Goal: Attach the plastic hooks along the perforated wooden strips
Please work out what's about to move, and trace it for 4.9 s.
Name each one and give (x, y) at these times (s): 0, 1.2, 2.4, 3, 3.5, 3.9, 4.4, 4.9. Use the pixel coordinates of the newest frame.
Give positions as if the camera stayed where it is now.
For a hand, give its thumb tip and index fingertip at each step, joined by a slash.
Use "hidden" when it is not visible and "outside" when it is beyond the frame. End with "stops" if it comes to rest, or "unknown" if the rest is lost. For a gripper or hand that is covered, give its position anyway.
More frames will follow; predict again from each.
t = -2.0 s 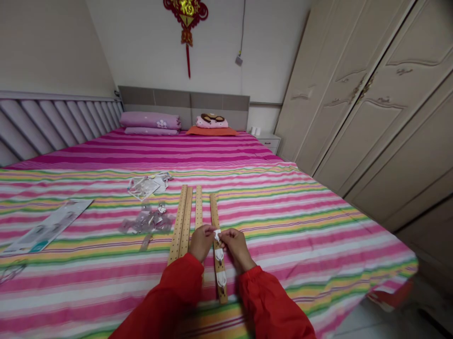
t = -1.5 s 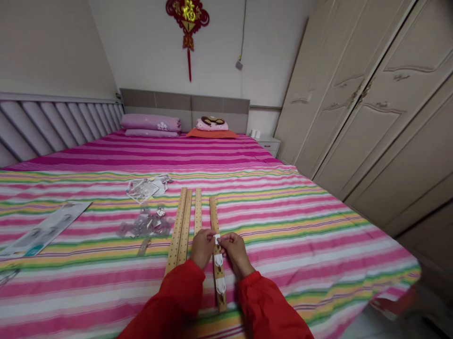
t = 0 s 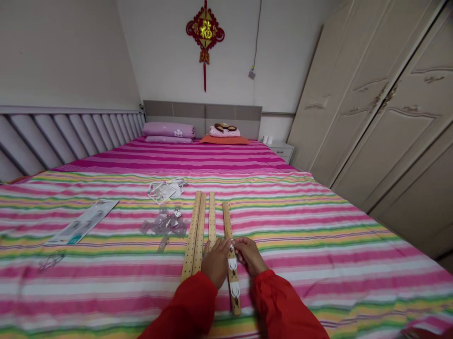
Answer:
white plastic hook: hidden (158, 218) (214, 242) (229, 260) (234, 242) (235, 231) (230, 227) (229, 227)
left hand: (225, 257)/(234, 242) (158, 219)/(157, 222) (209, 245)/(211, 242) (225, 261)/(227, 257) (235, 244)/(229, 240) (238, 231)/(233, 231) (232, 226)/(228, 226) (227, 229)/(229, 228)
right hand: (232, 240)/(235, 243) (235, 235)/(237, 248) (233, 237)/(227, 243) (233, 250)/(229, 245) (236, 241)/(233, 235) (239, 227)/(237, 231) (231, 222)/(233, 226) (230, 223)/(233, 227)

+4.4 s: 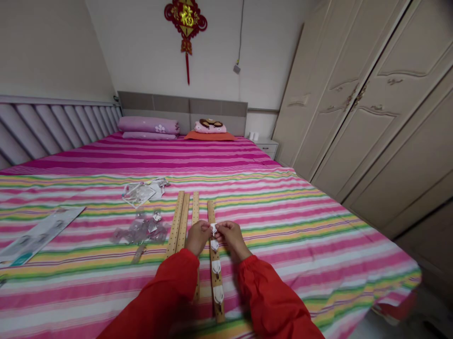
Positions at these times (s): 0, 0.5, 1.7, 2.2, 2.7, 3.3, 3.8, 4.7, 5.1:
perforated wooden strip with white hooks: (215, 256) (215, 256) (215, 258) (216, 260) (217, 274) (216, 270) (216, 271) (217, 270) (217, 275)
white plastic hook: (214, 229) (213, 229) (214, 231) (214, 233) (214, 247) stops
right hand: (214, 223)/(217, 227) (214, 225)/(217, 228) (214, 227)/(216, 228) (215, 229)/(216, 235) (217, 243)/(215, 246) stops

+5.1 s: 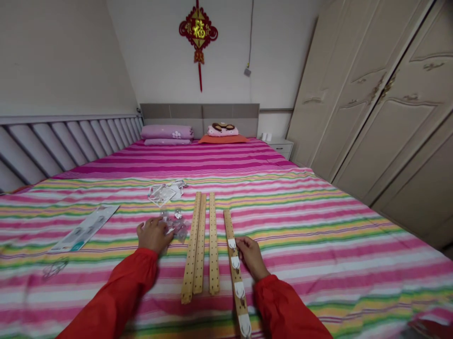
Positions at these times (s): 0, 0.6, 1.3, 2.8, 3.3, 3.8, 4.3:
white plastic hook: hidden (165, 221) (187, 220) (230, 227) (230, 228) stops
left hand: (173, 229)/(168, 230) (163, 220)/(161, 223) (185, 222)/(184, 220) (234, 225)/(230, 222) (230, 227)/(231, 224) (229, 228)/(231, 224) (231, 229)/(233, 234)
right hand: (236, 239)/(235, 242) (236, 239)/(234, 242) (238, 237)/(237, 240) (232, 224)/(235, 227) (232, 226)/(235, 229) stops

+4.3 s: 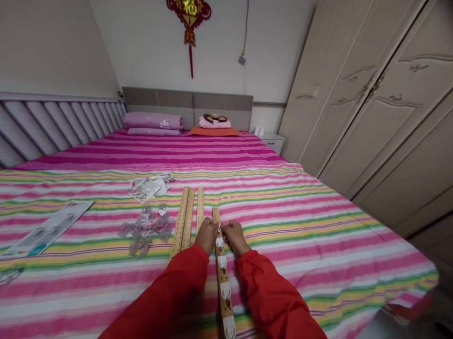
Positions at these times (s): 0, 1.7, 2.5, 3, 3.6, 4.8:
perforated wooden strip with white hooks: (222, 268) (221, 260) stops
white plastic hook: (162, 211) hidden (211, 220) (211, 215) (218, 223) (216, 210)
right hand: (221, 226)/(223, 226) (222, 221)/(224, 230) (226, 221)/(225, 224) (219, 228)/(225, 229) (227, 221)/(224, 220) (220, 208)/(219, 205)

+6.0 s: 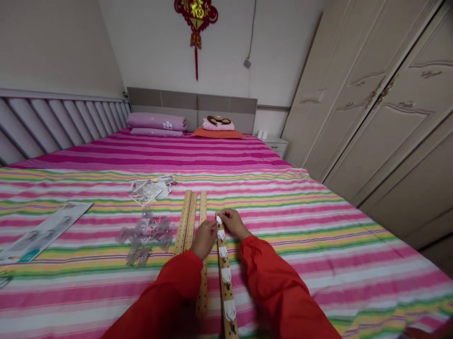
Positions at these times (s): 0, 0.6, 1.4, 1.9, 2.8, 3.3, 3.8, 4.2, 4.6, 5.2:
perforated wooden strip with white hooks: (225, 270) (226, 271) (225, 271) (225, 270) (225, 273) (226, 278) (227, 283) (226, 280) (227, 285) (227, 291)
white plastic hook: (219, 219) (220, 220) (220, 221) (220, 221) (220, 223) (220, 223) (220, 223) (220, 223) (220, 223) (221, 230)
left hand: (215, 230)/(220, 225) (213, 227)/(221, 224) (212, 230)/(222, 220) (208, 233)/(218, 219) (210, 250)/(221, 234) (208, 263)/(220, 243) (216, 275)/(224, 251) (215, 270)/(225, 249) (214, 273)/(220, 250) (149, 265)/(154, 261)

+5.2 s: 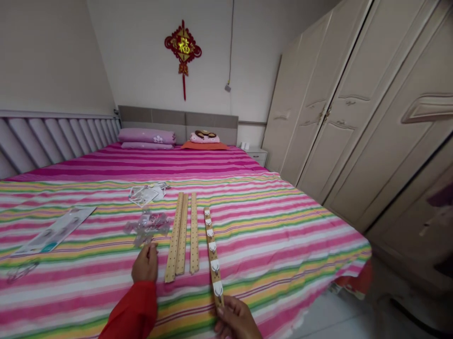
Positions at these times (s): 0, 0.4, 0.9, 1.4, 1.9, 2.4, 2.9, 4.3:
perforated wooden strip with white hooks: (212, 250) (215, 248) (258, 216) (275, 217) (273, 221) stops
bare perforated wooden strip: (194, 231) (194, 231) (194, 231) (194, 231) (194, 231) (191, 231) (193, 231) (206, 238)
white plastic hook: (212, 247) (214, 246) (257, 215) (276, 216) stops
white plastic hook: (210, 234) (211, 232) (253, 204) (272, 207) stops
white plastic hook: (209, 222) (209, 221) (249, 195) (269, 199) (266, 202) stops
white plastic hook: (207, 213) (208, 212) (246, 188) (265, 193) (262, 195) stops
left hand: (153, 245)/(156, 245) (158, 248)/(160, 250) (158, 249)/(158, 250) (158, 250)/(158, 251) (158, 250)/(160, 253) stops
right hand: (218, 306)/(214, 304) (224, 301)/(219, 302) (271, 255)/(267, 252) (286, 245)/(284, 244) (249, 265)/(250, 273) (191, 265)/(193, 254) (196, 264)/(200, 243) (214, 264)/(219, 252)

